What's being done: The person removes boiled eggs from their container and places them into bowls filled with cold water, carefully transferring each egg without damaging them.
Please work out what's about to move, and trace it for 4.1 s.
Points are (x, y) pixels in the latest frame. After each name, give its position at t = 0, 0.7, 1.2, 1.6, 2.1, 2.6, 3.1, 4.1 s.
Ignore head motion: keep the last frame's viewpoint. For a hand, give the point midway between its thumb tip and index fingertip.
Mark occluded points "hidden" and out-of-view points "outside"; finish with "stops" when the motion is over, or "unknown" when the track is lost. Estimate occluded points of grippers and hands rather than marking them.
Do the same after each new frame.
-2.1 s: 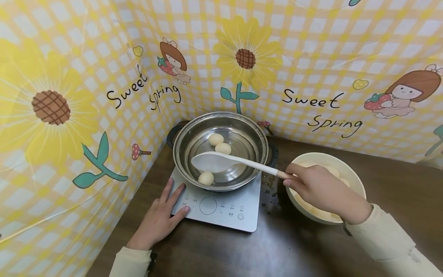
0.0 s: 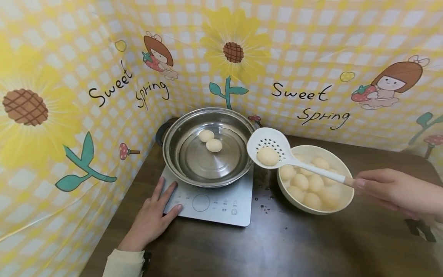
white slotted spoon: (291, 159) (338, 160) (371, 161) (359, 162) (292, 140) (246, 137) (237, 147) (236, 167)
pale boiled egg: (268, 156) (300, 167) (322, 175) (322, 175) (322, 175) hidden hidden hidden
pale boiled egg: (214, 145) (214, 145) (214, 145) (214, 145) (214, 145) (214, 145) (212, 159) (210, 176)

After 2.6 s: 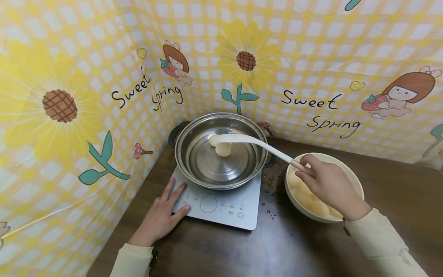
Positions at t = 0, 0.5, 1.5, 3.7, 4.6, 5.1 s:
white slotted spoon: (255, 141) (246, 150) (245, 169) (349, 185) (297, 145) (253, 126)
pale boiled egg: (223, 150) (221, 162) (219, 178) (314, 188) (319, 193) (319, 193)
right hand: (289, 171) (281, 176) (288, 189) (403, 224) (338, 183) (286, 159)

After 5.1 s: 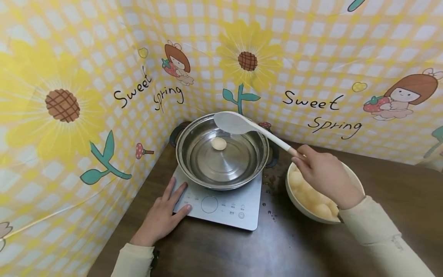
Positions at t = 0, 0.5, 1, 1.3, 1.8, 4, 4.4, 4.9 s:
white slotted spoon: (254, 127) (244, 137) (240, 156) (246, 163) (243, 170) (350, 180) (364, 168) (352, 175)
pale boiled egg: (219, 144) (216, 150) (216, 171) (222, 180) (217, 177) (319, 170) (326, 182) (326, 182)
right hand: (287, 160) (275, 162) (276, 179) (284, 186) (284, 189) (395, 220) (408, 218) (386, 230)

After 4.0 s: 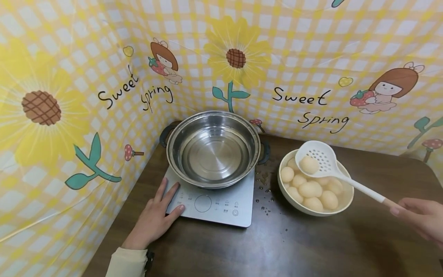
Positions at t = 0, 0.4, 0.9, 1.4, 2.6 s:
white slotted spoon: (338, 174) (351, 162) (341, 168) (343, 163) hidden
pale boiled egg: (309, 165) (316, 176) stops
right hand: (381, 210) (394, 208) (373, 220) (366, 222) unknown

